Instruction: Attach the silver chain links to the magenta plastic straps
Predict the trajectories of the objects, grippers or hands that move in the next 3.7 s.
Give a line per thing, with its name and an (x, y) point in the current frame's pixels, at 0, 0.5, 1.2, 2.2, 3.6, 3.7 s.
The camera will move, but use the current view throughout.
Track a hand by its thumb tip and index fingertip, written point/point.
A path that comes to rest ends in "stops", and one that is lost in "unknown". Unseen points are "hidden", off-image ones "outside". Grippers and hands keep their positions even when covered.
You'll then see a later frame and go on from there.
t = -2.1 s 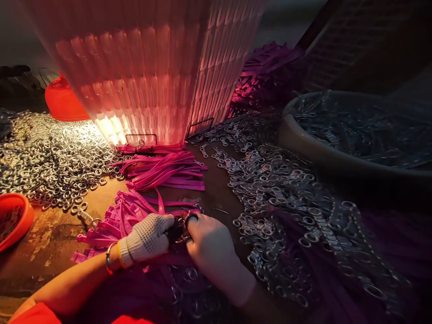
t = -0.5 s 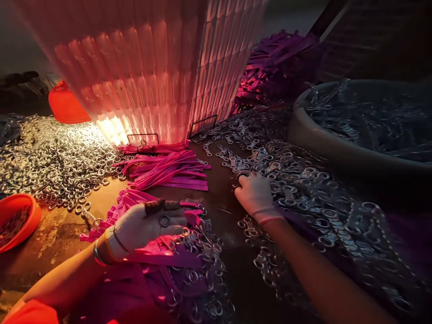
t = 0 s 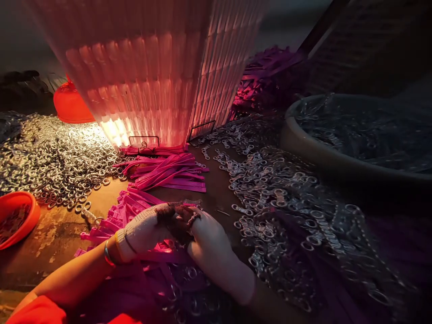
silver swivel clasp: (181, 219) (184, 223) (181, 227) (214, 199) (192, 220) (190, 221)
left hand: (179, 211)/(191, 211) (183, 219)/(193, 213) (177, 224)/(177, 206) unknown
right hand: (192, 235)/(175, 216) (194, 236)/(180, 218) (189, 243)/(183, 234) (219, 213)/(205, 201) (197, 238)/(191, 235) (200, 237)/(194, 234)

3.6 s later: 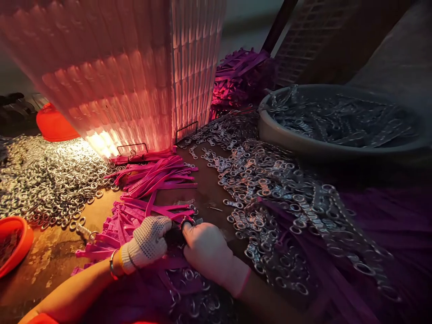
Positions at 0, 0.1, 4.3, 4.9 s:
left hand: (165, 235)/(167, 240) (159, 229)/(160, 235) unknown
right hand: (191, 240)/(187, 238) (194, 239)/(189, 237) (215, 185)/(205, 182) (201, 211)/(187, 210)

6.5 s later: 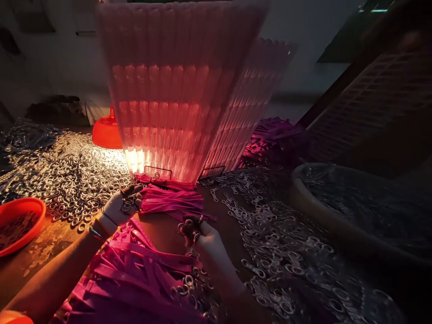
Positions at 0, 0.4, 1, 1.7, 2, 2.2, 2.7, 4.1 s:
handful of silver rings: (131, 200) (151, 207) (165, 228) (182, 239) (179, 250) (180, 255) (181, 252) (163, 228)
left hand: (132, 188)/(140, 186) (156, 191)/(159, 193) (175, 210)/(179, 214) (192, 239)/(197, 234) (189, 244)/(188, 247) (189, 253)/(187, 256) (190, 247)/(188, 248) (172, 217)/(175, 219)
right hand: (184, 226)/(183, 219) (190, 234)/(186, 227) (180, 235)/(169, 224) (200, 239)/(195, 234) (200, 256)/(189, 233) (210, 268)/(195, 256) (202, 259)/(194, 258) (182, 265)/(191, 278)

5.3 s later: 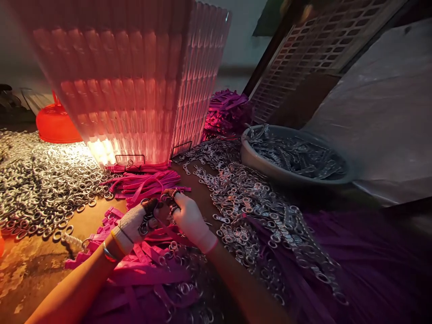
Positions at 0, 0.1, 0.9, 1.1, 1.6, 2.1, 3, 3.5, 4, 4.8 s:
magenta plastic strap: (150, 184) (149, 184) (174, 220) (177, 224) (176, 231) (151, 231) hidden hidden hidden hidden
handful of silver rings: (146, 222) (148, 222) hidden hidden hidden hidden (162, 246) (165, 240) (164, 235) (162, 238)
silver swivel clasp: hidden hidden hidden hidden hidden hidden (201, 216) (179, 219) (181, 224) (177, 227)
left hand: (157, 201)/(158, 206) (160, 205)/(160, 208) (171, 225)/(167, 233) (172, 232)/(171, 237) (172, 235)/(172, 242) unknown
right hand: (174, 206)/(162, 195) (176, 209)/(163, 200) (188, 228)/(184, 231) (191, 228)/(184, 227) (189, 239)/(186, 235) (180, 249)/(179, 242) (205, 223)/(191, 211) (181, 224)/(171, 211) (183, 231)/(172, 217) (181, 239)/(179, 236)

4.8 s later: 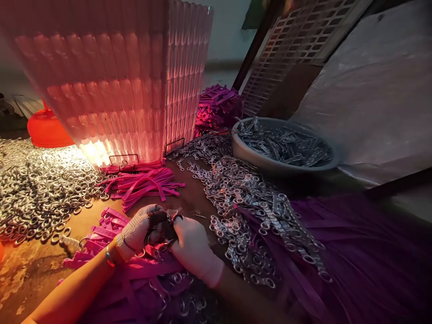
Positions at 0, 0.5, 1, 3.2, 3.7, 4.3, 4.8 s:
handful of silver rings: (155, 232) hidden hidden hidden hidden (142, 250) (149, 235)
silver swivel clasp: (170, 221) (178, 197) (168, 209) hidden hidden hidden hidden
right hand: (174, 233)/(172, 230) (179, 204)/(179, 205) (171, 221)/(166, 213) (220, 235)/(216, 234) (187, 240)/(173, 231) (167, 240)/(168, 241) (170, 236)/(168, 233)

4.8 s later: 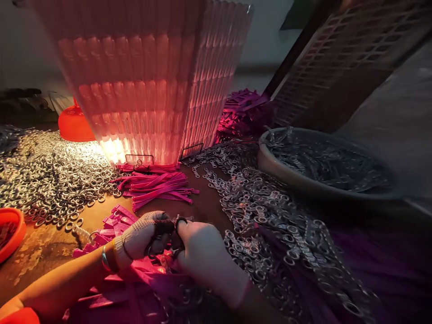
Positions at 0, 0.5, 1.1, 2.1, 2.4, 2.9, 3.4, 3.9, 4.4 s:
magenta plastic strap: hidden hidden (173, 215) (168, 230) (168, 232) (164, 227) (153, 230) hidden hidden
silver swivel clasp: hidden hidden hidden hidden hidden hidden hidden (229, 233) (177, 235)
right hand: (180, 244)/(179, 241) (199, 231)/(191, 227) (186, 233)/(176, 227) (185, 240)/(177, 233) (182, 239)/(177, 233) (176, 236)/(175, 233) (197, 251)/(198, 249) (239, 244)/(230, 243) (189, 245)/(171, 231)

